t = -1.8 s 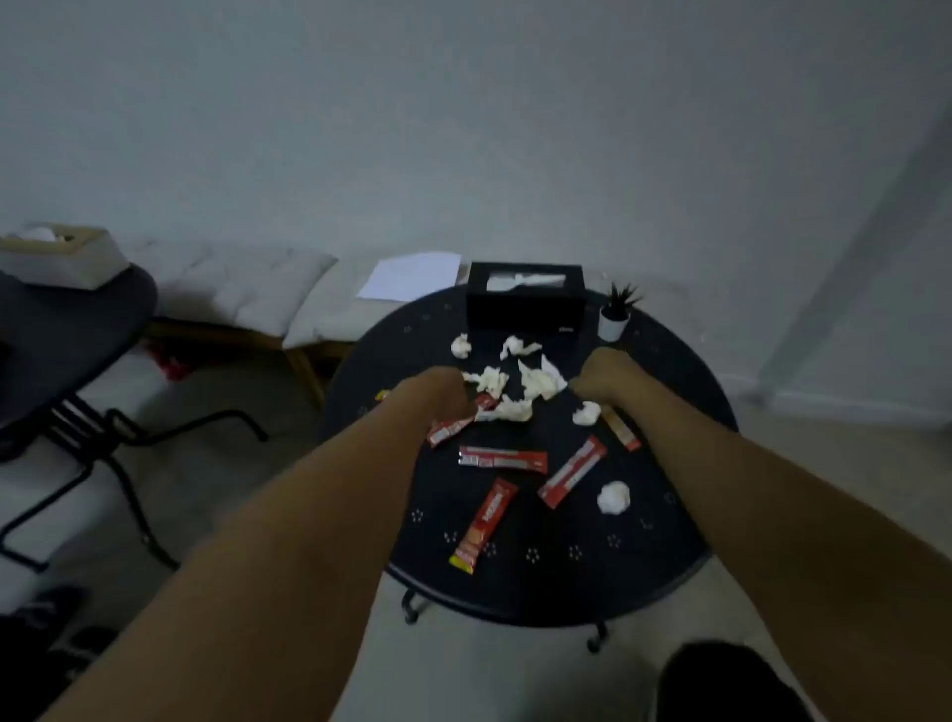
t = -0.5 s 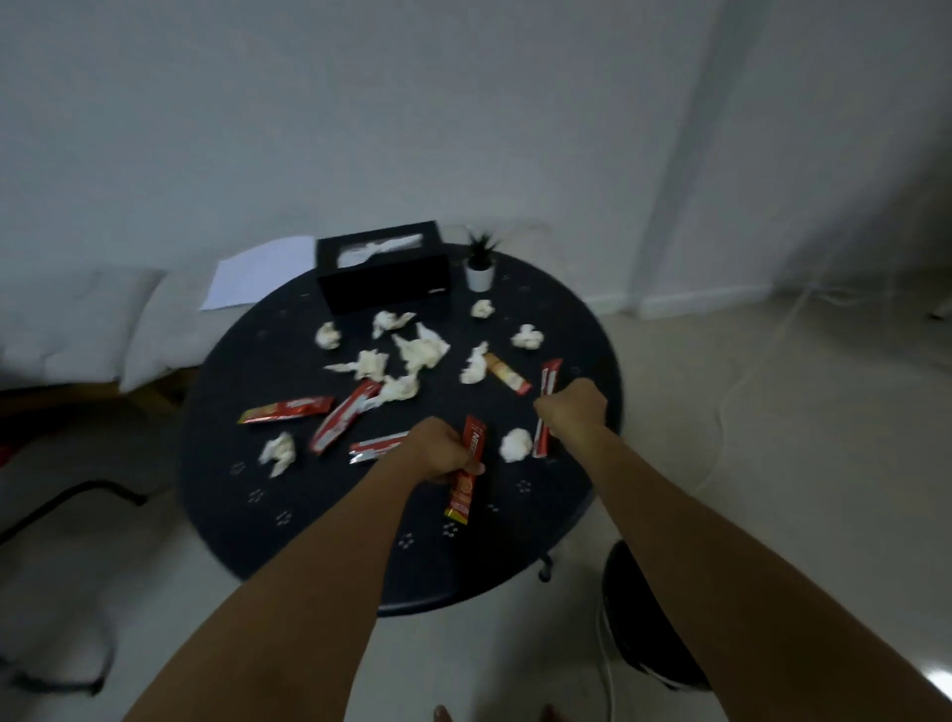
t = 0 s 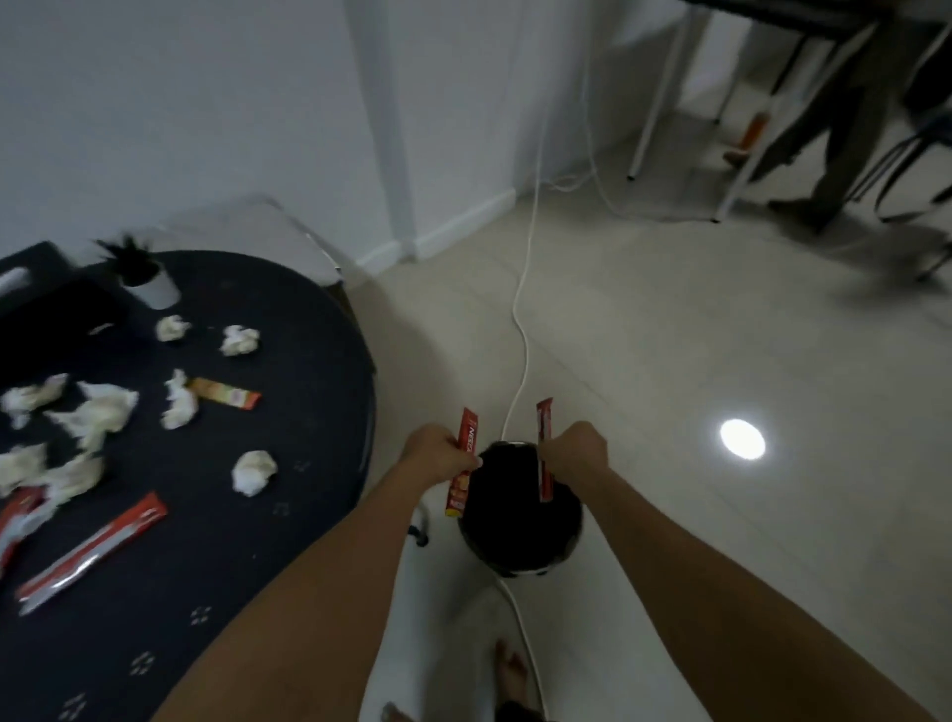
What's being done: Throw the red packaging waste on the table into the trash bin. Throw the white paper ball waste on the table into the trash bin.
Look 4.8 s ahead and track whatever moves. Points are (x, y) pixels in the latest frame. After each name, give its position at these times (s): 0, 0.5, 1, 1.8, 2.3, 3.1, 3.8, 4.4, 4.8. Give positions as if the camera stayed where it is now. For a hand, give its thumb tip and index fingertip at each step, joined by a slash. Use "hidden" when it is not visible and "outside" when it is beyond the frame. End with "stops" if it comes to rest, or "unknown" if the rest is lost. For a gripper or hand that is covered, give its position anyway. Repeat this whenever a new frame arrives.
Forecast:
red sachet with yellow end: (463, 463) (512, 469) hidden hidden hidden hidden hidden hidden hidden
red and white sachet: (544, 448) (535, 484) hidden hidden hidden hidden hidden hidden hidden
red and white sachet: (92, 552) (92, 552) (92, 552) (92, 552) (140, 526) (490, 433) hidden hidden hidden
white paper ball: (253, 472) (253, 472) (253, 472) (253, 472) (267, 475) (559, 459) (542, 503) hidden hidden
left hand: (480, 464)/(466, 466) (528, 469)/(516, 473) (501, 454)/(489, 458) (167, 508)/(143, 493) (130, 569)/(118, 525) (488, 448)/(483, 453) (506, 467)/(497, 467) (414, 384)/(401, 396) (213, 421)/(205, 433)
right hand: (541, 449)/(552, 455) (550, 479)/(558, 486) (550, 455)/(552, 461) (261, 455)/(284, 445) (267, 486)/(261, 465) (561, 464)/(554, 448) (558, 485)/(557, 467) (489, 385)/(489, 376) (321, 383)/(328, 383)

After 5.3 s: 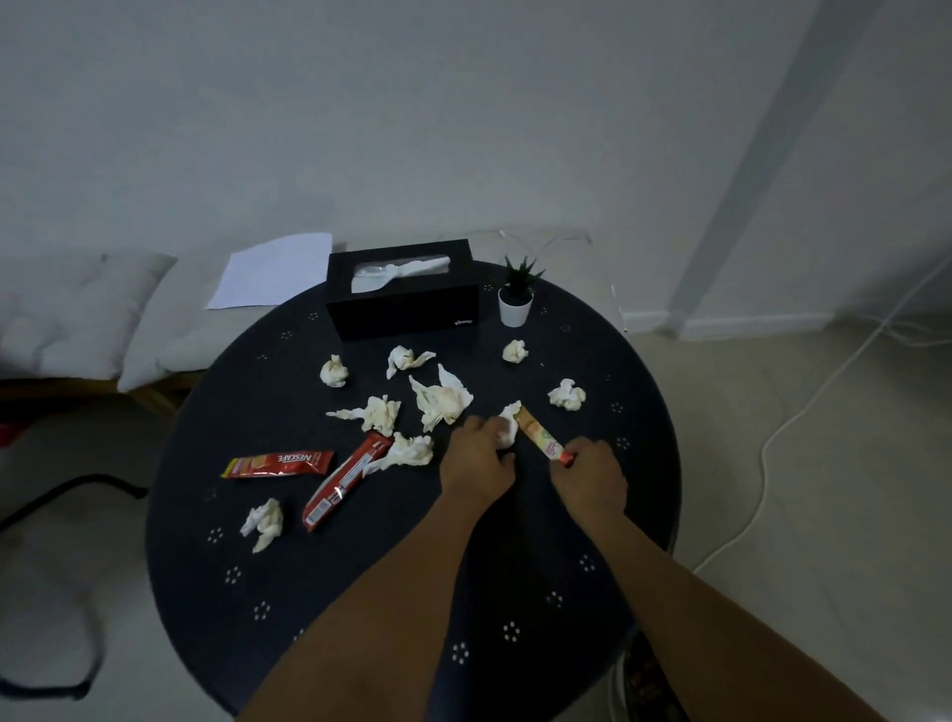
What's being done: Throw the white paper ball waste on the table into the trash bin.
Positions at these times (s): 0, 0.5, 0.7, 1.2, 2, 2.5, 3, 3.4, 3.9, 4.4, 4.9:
elongated crumpled white tissue: (507, 424) (574, 443) (706, 499) (791, 690) hidden hidden hidden hidden hidden hidden hidden
orange sachet: (541, 436) (628, 459) (763, 542) outside hidden hidden hidden hidden hidden hidden hidden
small white paper ball: (515, 351) (515, 351) (515, 351) (515, 351) (515, 351) (515, 351) (515, 351) (574, 392) (667, 456) (786, 682) (737, 696)
white paper ball: (567, 395) (567, 395) (567, 395) (567, 395) (567, 395) (567, 395) (567, 395) (570, 407) (737, 509) outside outside
left hand: (508, 453)/(503, 423) (564, 462)/(567, 450) (691, 517)/(692, 503) (777, 694)/(770, 682) (773, 660)/(760, 642) (620, 476)/(604, 471) (511, 372)/(522, 336) (510, 377)/(524, 362) (661, 459)/(665, 449) (785, 688)/(788, 658) (738, 700)/(738, 667)
right hand: (556, 460)/(564, 454) (643, 491)/(639, 500) (778, 581)/(767, 589) outside outside (732, 501)/(725, 501) (559, 411)/(568, 376) (569, 406)/(571, 394) (740, 510)/(741, 495) outside outside

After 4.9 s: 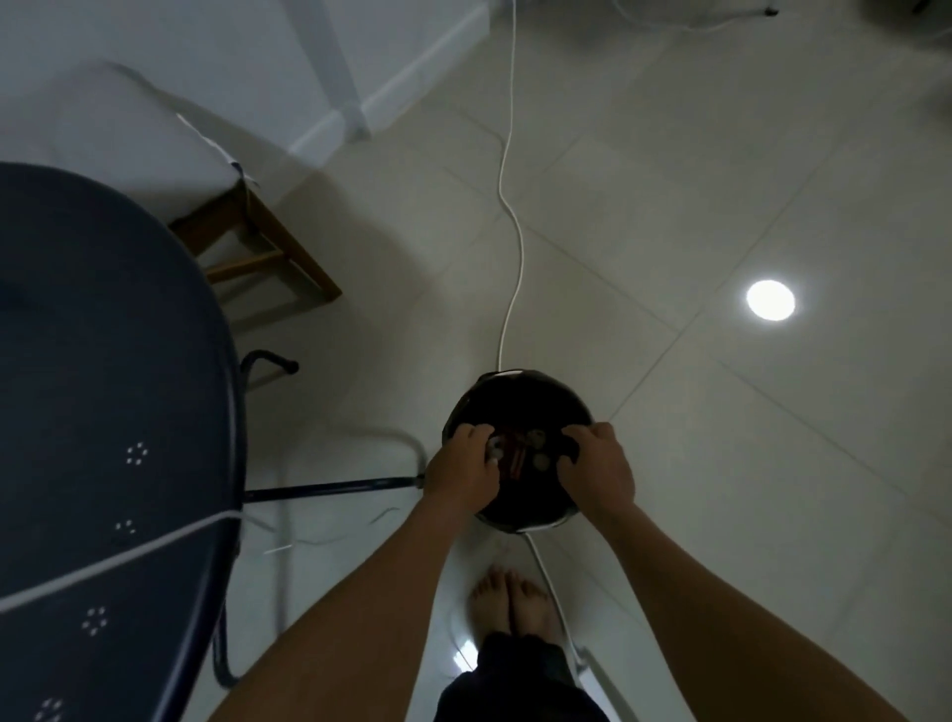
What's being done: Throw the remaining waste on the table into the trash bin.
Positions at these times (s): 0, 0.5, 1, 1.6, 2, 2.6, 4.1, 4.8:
large crumpled white tissue: outside outside outside outside outside (48, 366) hidden hidden
left hand: (493, 453)/(488, 421) (420, 407)/(415, 389) (41, 446)/(44, 443) outside outside outside (441, 442)/(439, 410) (5, 499)/outside
right hand: (567, 457)/(567, 426) (518, 378)/(517, 359) (209, 336)/(213, 314) outside outside (40, 380)/(66, 383) (546, 418)/(545, 392) (180, 371)/(186, 346)

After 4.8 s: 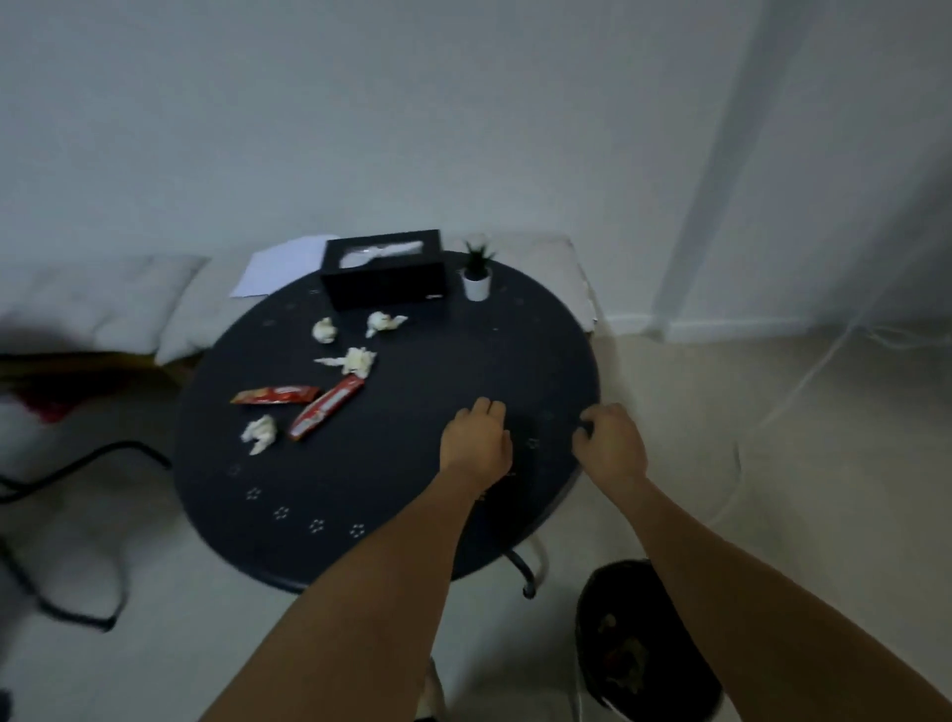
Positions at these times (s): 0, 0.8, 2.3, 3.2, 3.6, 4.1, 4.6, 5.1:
folded white tissue wad: (259, 433) (252, 437) (654, 566) hidden hidden hidden hidden hidden
red and white sachet: (326, 406) (312, 413) (718, 597) hidden hidden hidden hidden hidden
red sachet with yellow end: (275, 395) (275, 395) (275, 395) (275, 395) (275, 395) (275, 395) (285, 400) (296, 392)
left hand: (506, 427)/(497, 414) (255, 447)/(256, 413) (654, 575)/(649, 559) (645, 541)/(639, 529) (576, 442)/(567, 433) (347, 385)/(343, 376) (268, 412)/(277, 385) (282, 405)/(286, 382)
right hand: (585, 429)/(585, 418) (327, 411)/(308, 381) (722, 627)/(731, 633) (716, 583)/(719, 586) (655, 462)/(660, 453) (433, 373)/(439, 364) (334, 372)/(323, 352) (366, 369)/(361, 370)

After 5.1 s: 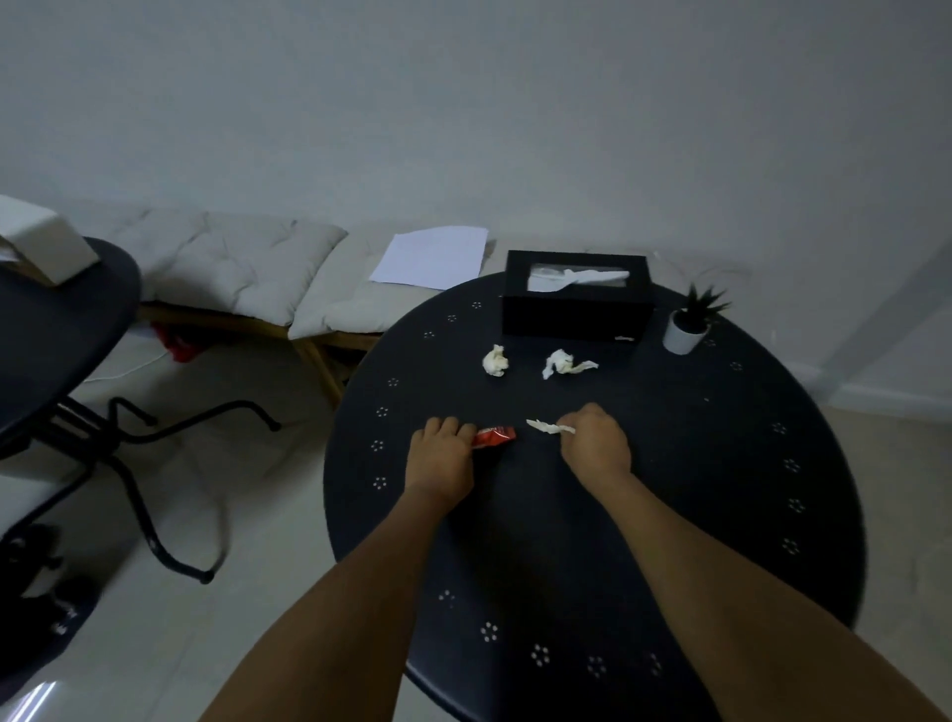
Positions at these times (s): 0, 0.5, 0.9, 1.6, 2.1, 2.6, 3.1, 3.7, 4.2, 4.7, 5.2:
red sachet with yellow end: (485, 438) (788, 570) outside hidden hidden hidden hidden hidden hidden hidden hidden
crumpled white tissue with tail: (556, 427) (874, 621) outside hidden hidden hidden hidden hidden hidden hidden hidden
small white paper ball: (495, 360) (495, 360) (495, 360) (495, 360) (495, 360) (495, 360) (495, 360) (506, 376) (581, 409) (936, 667) outside
small twisted white tissue: (564, 363) (564, 363) (564, 363) (564, 363) (564, 363) (564, 363) (564, 363) (565, 370) (657, 412) (825, 642) outside
left hand: (469, 451)/(474, 421) (766, 580)/(769, 546) outside outside outside/(945, 720) (687, 503)/(670, 502) (508, 391)/(500, 368) (500, 377)/(504, 369) (576, 411)/(581, 402) (936, 674)/(939, 660) outside
right hand: (569, 428)/(558, 425) (944, 667)/(904, 638) outside outside outside (833, 533)/(836, 516) (593, 390)/(610, 374) (566, 370)/(565, 359) (660, 414)/(659, 396) outside outside

